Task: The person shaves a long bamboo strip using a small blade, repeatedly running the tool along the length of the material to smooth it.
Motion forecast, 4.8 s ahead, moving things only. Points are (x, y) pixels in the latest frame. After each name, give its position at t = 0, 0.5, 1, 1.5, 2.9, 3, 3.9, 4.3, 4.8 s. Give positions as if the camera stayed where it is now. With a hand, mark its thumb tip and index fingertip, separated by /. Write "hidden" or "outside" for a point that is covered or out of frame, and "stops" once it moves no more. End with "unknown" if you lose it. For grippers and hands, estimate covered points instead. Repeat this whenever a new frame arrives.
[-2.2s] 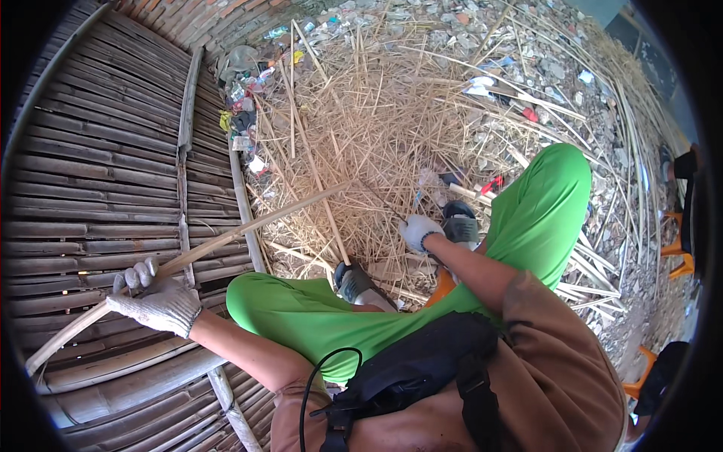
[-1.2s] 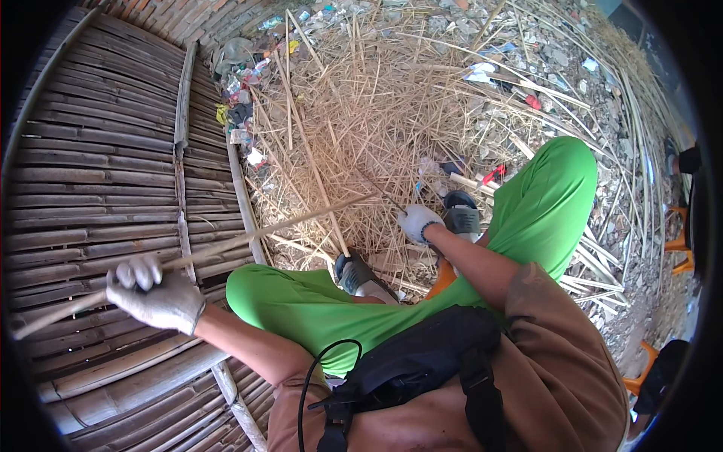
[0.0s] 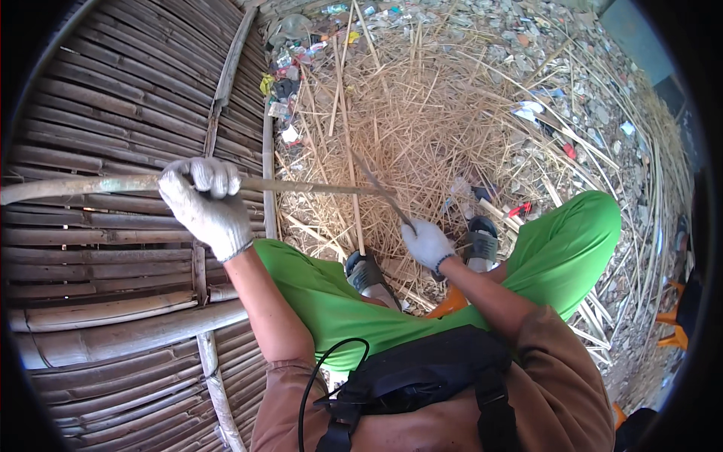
long bamboo strip: (203, 183) (169, 211) (175, 211) (180, 198) (173, 210) (185, 202) (174, 203) (169, 212) (246, 198)
knife with dark handle: (396, 210) (332, 213) (374, 209) (345, 208) (328, 214) (395, 208) (355, 219) (358, 225) (405, 227)
left hand: (167, 173)/(190, 173) (170, 199)/(192, 195) (183, 195)/(202, 189) (189, 186)/(208, 182) (173, 216)/(204, 182) (192, 196)/(213, 186) (184, 185)/(204, 191) (177, 193)/(195, 190) (169, 187)/(193, 193)
right hand: (405, 226)/(407, 232) (347, 233)/(358, 238) (381, 228)/(395, 236) (355, 229)/(367, 236) (344, 237)/(357, 240) (400, 225)/(408, 232) (365, 244)/(375, 248) (368, 249)/(379, 248) (405, 242)/(409, 245)

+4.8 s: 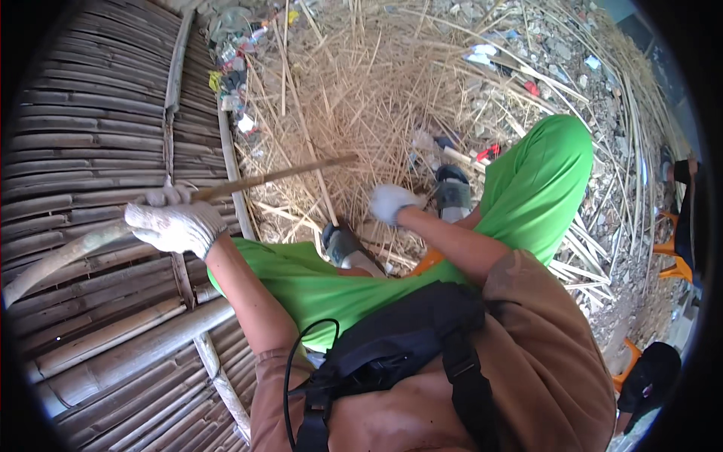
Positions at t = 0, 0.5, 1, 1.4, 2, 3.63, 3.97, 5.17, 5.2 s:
long bamboo strip: (194, 197) (194, 192) (192, 198) (155, 232) (178, 209) (181, 113) (186, 108) (142, 87) (117, 81)
knife with dark handle: (366, 190) (391, 188) (386, 184) (380, 183) (316, 190) (412, 185) (393, 175) (359, 188) (372, 184)
left hand: (124, 205)/(147, 205) (125, 200)/(144, 200) (130, 202)/(148, 209) (83, 269)/(111, 271) (124, 211)/(145, 227) (220, 107)/(220, 110) (234, 114)/(231, 109) (97, 40)/(104, 34) (94, 38)/(101, 33)
right hand: (369, 204)/(375, 207) (392, 201)/(396, 204) (400, 206)/(402, 206) (393, 211)/(395, 207) (326, 214)/(338, 221) (393, 215)/(399, 205) (386, 207)/(394, 196) (358, 198)/(366, 194) (371, 204)/(377, 201)

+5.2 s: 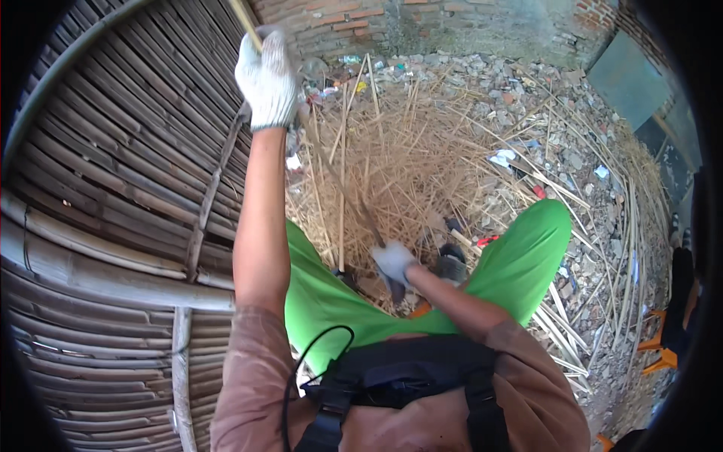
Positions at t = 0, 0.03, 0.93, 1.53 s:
long bamboo strip: (282, 79) (271, 64) (247, 123) (272, 113)
knife with dark handle: (376, 234) (386, 238) (377, 245) (379, 265)
left hand: (275, 28)/(278, 28) (275, 26)/(277, 26) (270, 123)/(269, 124) (302, 133)/(300, 130)
right hand: (374, 239)/(380, 242) (381, 252)/(386, 254) (370, 257)/(374, 272) (369, 283)/(371, 292)

